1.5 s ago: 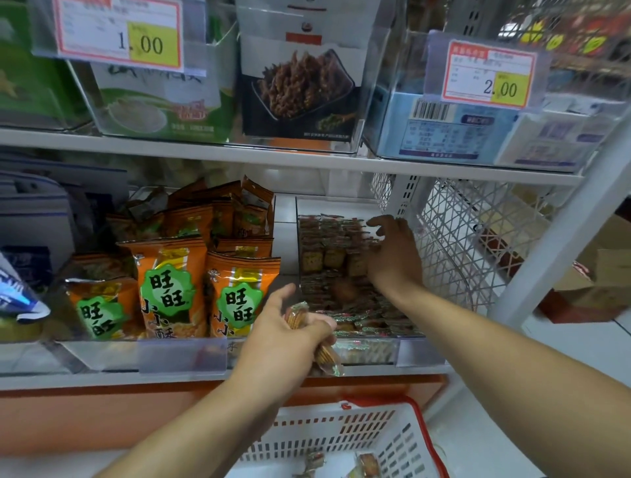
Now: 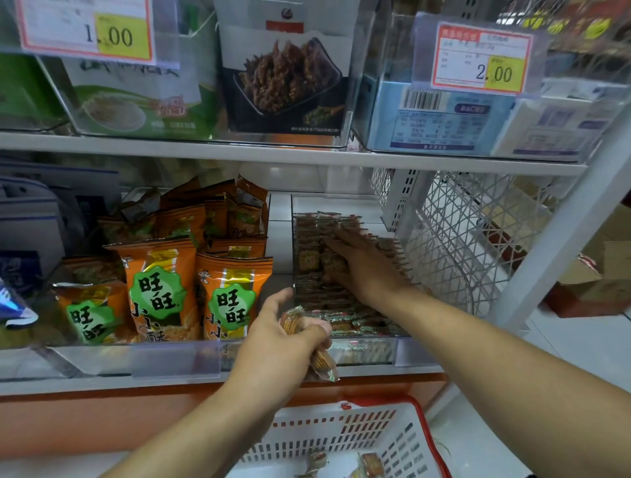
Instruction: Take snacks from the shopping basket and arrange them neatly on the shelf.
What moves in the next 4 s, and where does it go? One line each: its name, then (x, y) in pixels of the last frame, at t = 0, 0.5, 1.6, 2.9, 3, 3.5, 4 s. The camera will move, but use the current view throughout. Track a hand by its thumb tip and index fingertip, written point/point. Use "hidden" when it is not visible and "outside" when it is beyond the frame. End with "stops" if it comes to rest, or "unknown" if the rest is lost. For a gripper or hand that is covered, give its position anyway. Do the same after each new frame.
small bunch of wrapped biscuits: (310, 344) (310, 345) (312, 338) (314, 326) (315, 326) (330, 320) hidden
left hand: (330, 321)/(293, 282) (328, 323)/(292, 283) (323, 308)/(302, 287) (286, 299)/(318, 306) (286, 300)/(323, 308) (311, 307)/(301, 289) (337, 329)/(306, 274)
right hand: (327, 274)/(325, 234) (342, 264)/(333, 243) (366, 260)/(337, 219) (329, 337)/(330, 312) (325, 338)/(325, 315) (330, 338)/(331, 310) (318, 276)/(303, 248)

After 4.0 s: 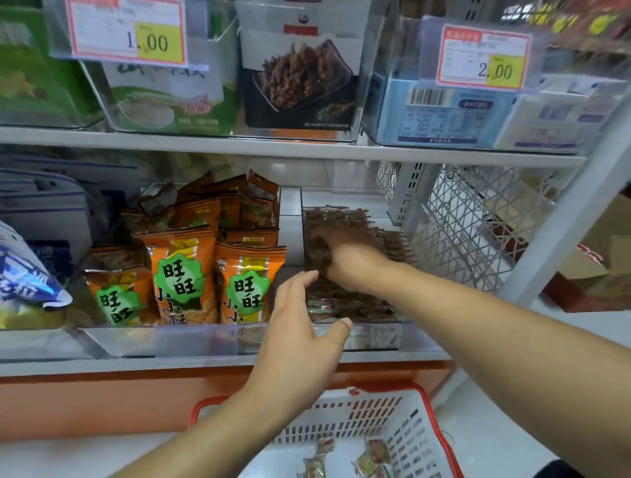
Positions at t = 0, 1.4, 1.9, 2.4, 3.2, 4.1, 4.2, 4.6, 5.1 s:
small stack of wrapped biscuits: hidden hidden hidden hidden outside outside outside outside (330, 461)
left hand: (347, 313)/(317, 263) (363, 336)/(331, 279) (364, 337)/(334, 280) (362, 342)/(335, 280) (351, 352)/(335, 303) outside outside outside (315, 452)/(326, 461)
right hand: (327, 266)/(313, 240) (388, 253)/(370, 226) (381, 238)/(371, 238) (349, 256)/(338, 221) (356, 226)/(347, 205) outside/(361, 475) outside outside outside/(314, 458)

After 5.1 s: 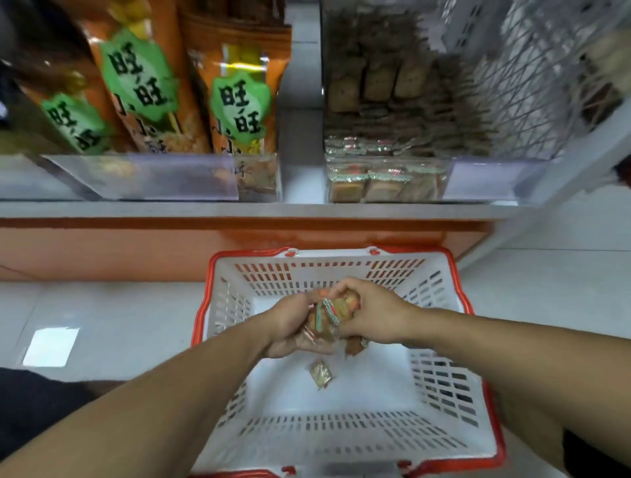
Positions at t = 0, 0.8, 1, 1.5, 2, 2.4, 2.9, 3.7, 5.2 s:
handful of wrapped biscuits: (317, 323) (357, 196) (369, 209) (390, 180) (354, 151) (348, 153) (356, 161) (378, 142) (355, 139)
small stack of wrapped biscuits: (345, 306) (492, 152) (474, 140) (454, 91) (472, 74) (447, 99) (495, 57) (564, 85) (487, 134)
left hand: (330, 299)/(341, 307) (376, 177)/(388, 172) (392, 197)/(398, 190) (422, 157)/(425, 151) (410, 157)/(392, 125) (392, 147)/(365, 116) (384, 112)/(382, 131) (406, 166)/(415, 128) (377, 126)/(367, 137)
right hand: (335, 335)/(330, 303) (410, 165)/(411, 112) (447, 106)/(452, 73) (406, 133)/(421, 106) (463, 108)/(407, 119) (443, 140)/(410, 126) (446, 165)/(459, 61) (491, 158)/(454, 117) (469, 154)/(423, 148)

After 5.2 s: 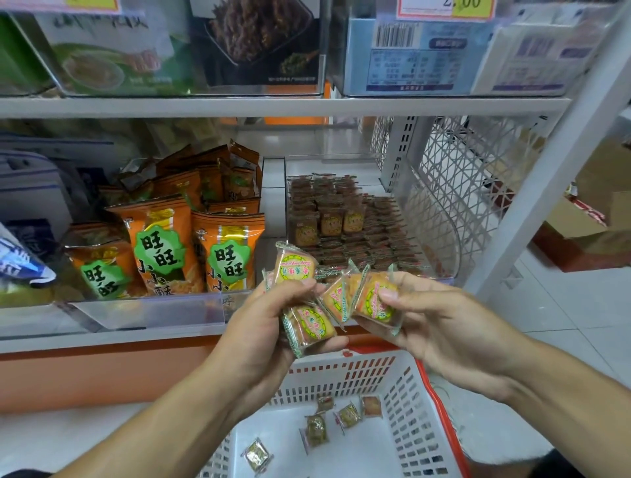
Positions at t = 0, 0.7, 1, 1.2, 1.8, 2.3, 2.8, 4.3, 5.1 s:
handful of wrapped biscuits: (301, 301) (330, 290) (336, 274) (335, 271) (330, 272) (327, 273) (322, 299) (322, 325) (323, 292)
small stack of wrapped biscuits: (373, 298) (387, 217) (377, 192) (368, 182) (361, 185) stops
left hand: (316, 286)/(318, 280) (349, 281)/(348, 263) (355, 270)/(353, 252) (351, 265)/(350, 252) (346, 264)/(344, 250) (346, 265)/(346, 253) (309, 276)/(346, 259) (341, 330)/(358, 335) (320, 277)/(344, 273)
right hand: (377, 298)/(355, 287) (375, 236)/(388, 210) (380, 196)/(382, 188) (375, 193)/(369, 167) (375, 195)/(367, 173) (357, 182)/(349, 174) (348, 284)/(342, 257) (349, 304)/(328, 288) (356, 260)/(381, 286)

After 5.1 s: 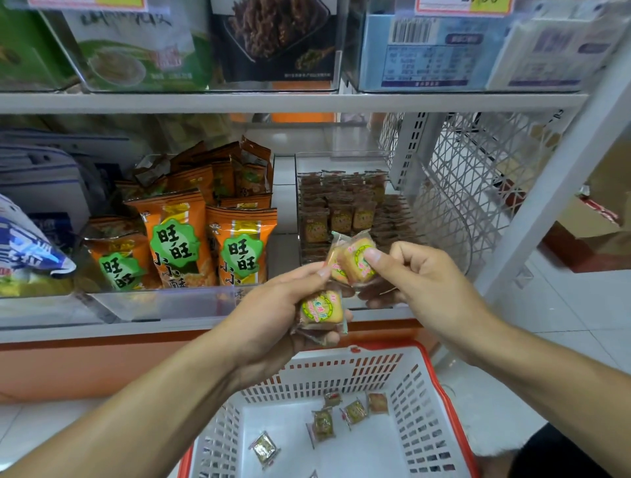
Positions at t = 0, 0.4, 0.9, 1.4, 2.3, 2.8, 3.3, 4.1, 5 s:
handful of wrapped biscuits: (335, 286) (339, 287) (329, 283) (365, 260) (340, 281) (340, 263) (332, 296) (392, 196) (376, 189)
left hand: (332, 271)/(356, 267) (334, 270)/(358, 269) (311, 288)/(326, 237) (309, 272)/(307, 238) (310, 266)/(298, 243) (304, 231)/(306, 257) (322, 251)/(367, 272) (377, 287)/(361, 240) (390, 287)/(366, 247)
right hand: (368, 255)/(393, 280) (347, 272)/(341, 257) (347, 283)/(320, 280) (366, 258)/(340, 257) (357, 291)/(329, 278) (345, 271)/(328, 245) (331, 318)/(323, 239) (395, 211)/(396, 195) (381, 209)/(373, 177)

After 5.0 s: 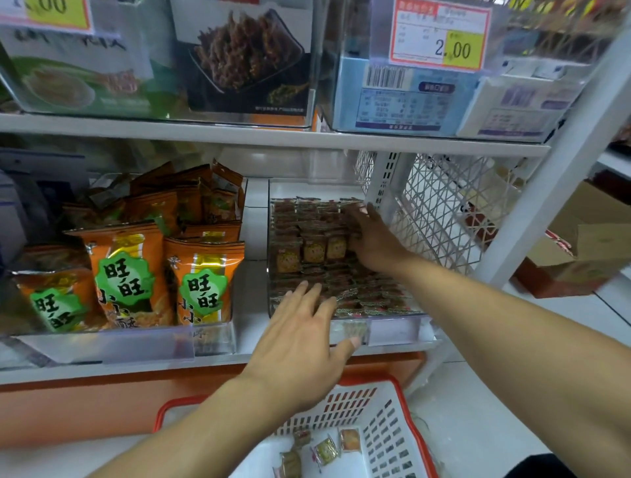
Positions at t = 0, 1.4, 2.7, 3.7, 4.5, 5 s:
gold wrapped biscuit packet: (290, 465) (290, 465) (290, 465) (270, 457) (272, 455) (271, 469)
orange wrapped biscuit packet: (349, 440) (324, 447) (318, 461) (305, 455) outside outside
brown wrapped biscuit packet: (302, 438) (302, 438) (302, 438) (298, 436) (295, 461) (290, 466)
gold wrapped biscuit packet: hidden (262, 462) (262, 462) (263, 451) (269, 446) hidden
left hand: (363, 328)/(340, 282) outside outside outside/(265, 448) outside/(261, 475) outside
right hand: (355, 239)/(348, 206) (321, 446)/(330, 447) (305, 462)/(314, 448) (311, 464)/(300, 425) outside/(291, 450) outside/(278, 469)

